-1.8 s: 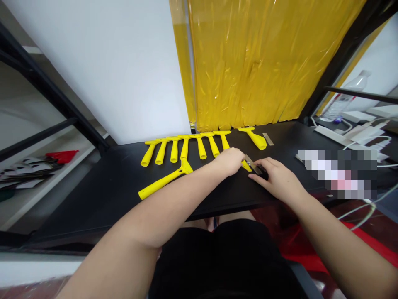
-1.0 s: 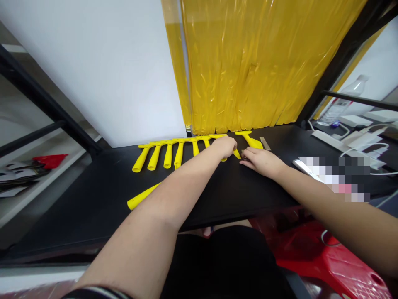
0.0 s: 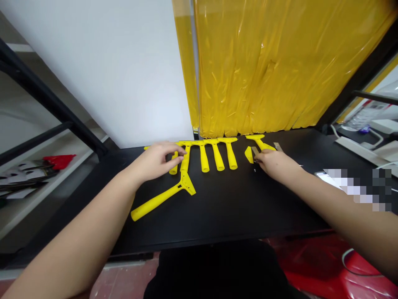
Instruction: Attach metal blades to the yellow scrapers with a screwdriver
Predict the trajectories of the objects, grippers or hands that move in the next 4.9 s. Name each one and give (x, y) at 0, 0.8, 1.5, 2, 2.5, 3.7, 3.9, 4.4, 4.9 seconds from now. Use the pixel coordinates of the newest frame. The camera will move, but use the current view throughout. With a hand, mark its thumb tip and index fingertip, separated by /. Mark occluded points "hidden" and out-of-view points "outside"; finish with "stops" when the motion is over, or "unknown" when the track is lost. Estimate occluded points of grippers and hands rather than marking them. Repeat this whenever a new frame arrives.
yellow scraper: (165, 196) (165, 196) (165, 196) (164, 194) (171, 182) (241, 164) (242, 163) (238, 161) (233, 169)
metal blade: (256, 151) hidden hidden hidden (257, 160) stops
left hand: (183, 158)/(187, 156) (166, 165)/(170, 166) (172, 179)/(173, 177) (170, 198)/(173, 188) (178, 169)/(175, 159) (191, 180)/(189, 176) (193, 184)/(191, 180) (193, 185)/(192, 183) (192, 186)/(193, 184)
right hand: (259, 160)/(257, 162) (257, 155)/(257, 158) (256, 157)/(252, 156) (245, 149)/(239, 142) (189, 203)/(188, 197) (248, 159)/(252, 162) (247, 155)/(250, 159) (244, 153)/(249, 152) (262, 150)/(265, 144)

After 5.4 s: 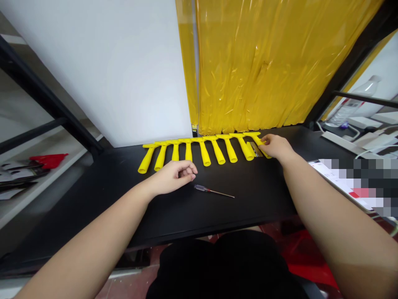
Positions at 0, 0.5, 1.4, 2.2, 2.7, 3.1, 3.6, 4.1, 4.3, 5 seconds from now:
left hand: (196, 177)/(196, 176) (196, 177)/(196, 176) (178, 161)/(177, 154) (175, 161)/(170, 151) (174, 162)/(168, 152) (174, 161)/(166, 151) (188, 164)/(188, 150) (189, 165)/(191, 153) stops
right hand: (261, 147)/(261, 142) (245, 147)/(250, 141) (226, 159)/(223, 153) (222, 163)/(215, 155) (205, 168)/(201, 155) stops

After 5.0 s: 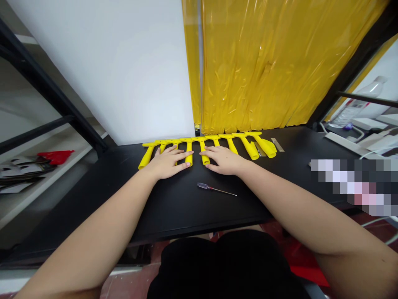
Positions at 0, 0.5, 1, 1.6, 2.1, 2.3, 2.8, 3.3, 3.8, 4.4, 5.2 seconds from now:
yellow scraper: (231, 145) (231, 145) (231, 145) (231, 145) (231, 145) (231, 145) (231, 145) (230, 147) (225, 144) (185, 151) (184, 175)
small screwdriver: (215, 189) (215, 189) (215, 189) (215, 189) (215, 189) (215, 189) (215, 189) (215, 189) (215, 189) (215, 189) (218, 198)
metal blade: hidden hidden hidden hidden hidden hidden hidden hidden hidden (163, 129) (205, 164)
left hand: (191, 164)/(192, 152) (191, 164)/(192, 153) (191, 164)/(193, 152) (187, 161)/(188, 147) (187, 162)/(188, 150) (187, 162)/(188, 151) (187, 162)/(188, 151) (187, 162)/(187, 151) (186, 162)/(187, 151) (188, 145)/(187, 148) (198, 183)/(192, 175)
right hand: (206, 165)/(200, 154) (206, 165)/(200, 154) (206, 166)/(199, 154) (242, 143)/(246, 139) (244, 149)/(245, 142) (244, 149)/(245, 142) (240, 144)/(243, 139) (225, 152)/(230, 145) (225, 146)/(226, 140) (202, 178)/(199, 162) (223, 201)/(217, 196)

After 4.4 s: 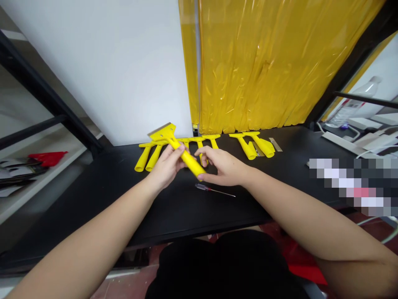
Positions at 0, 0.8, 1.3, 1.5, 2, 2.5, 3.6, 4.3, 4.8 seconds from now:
yellow scraper: (182, 153) (180, 179) (192, 183) stops
small screwdriver: (213, 190) (216, 200) (214, 157) (218, 148) (210, 157) (212, 160) (211, 166) (211, 167) (212, 162)
metal blade: (159, 129) (204, 165) (217, 187) stops
left hand: (185, 146)/(185, 148) (196, 184)/(190, 176) (202, 191)/(204, 184) stops
right hand: (200, 179)/(197, 162) (221, 202)/(216, 198) (213, 156)/(210, 138) (215, 147)/(217, 133) (208, 156)/(211, 144) (209, 153)/(214, 151) (211, 148)/(215, 149) (213, 144)/(215, 151) (213, 146)/(214, 154)

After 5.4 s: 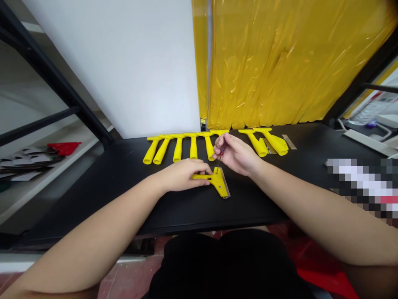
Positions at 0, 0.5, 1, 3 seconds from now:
small screwdriver: (221, 155) (222, 156) (224, 155) (224, 164)
right hand: (222, 131)/(223, 144) (225, 129)/(228, 146) (221, 131)/(224, 147) (222, 150)/(226, 156)

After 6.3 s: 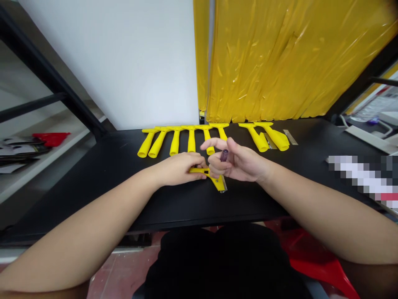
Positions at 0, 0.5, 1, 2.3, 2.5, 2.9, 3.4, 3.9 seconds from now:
small screwdriver: (223, 160) (225, 162) (224, 160) (234, 146) (235, 144) (230, 160) (233, 160) (235, 156)
yellow clamp plate: hidden hidden hidden hidden (217, 183) (217, 183) (221, 182) (223, 174)
metal blade: hidden hidden hidden (226, 184) (225, 185) (225, 185) (232, 178) (238, 174)
right hand: (221, 140)/(211, 154) (223, 143)/(219, 158) (221, 140)/(218, 157) (234, 127)/(237, 135) (222, 151)/(223, 151) (222, 173)/(217, 168) (228, 180)/(221, 169) (234, 170)/(227, 164)

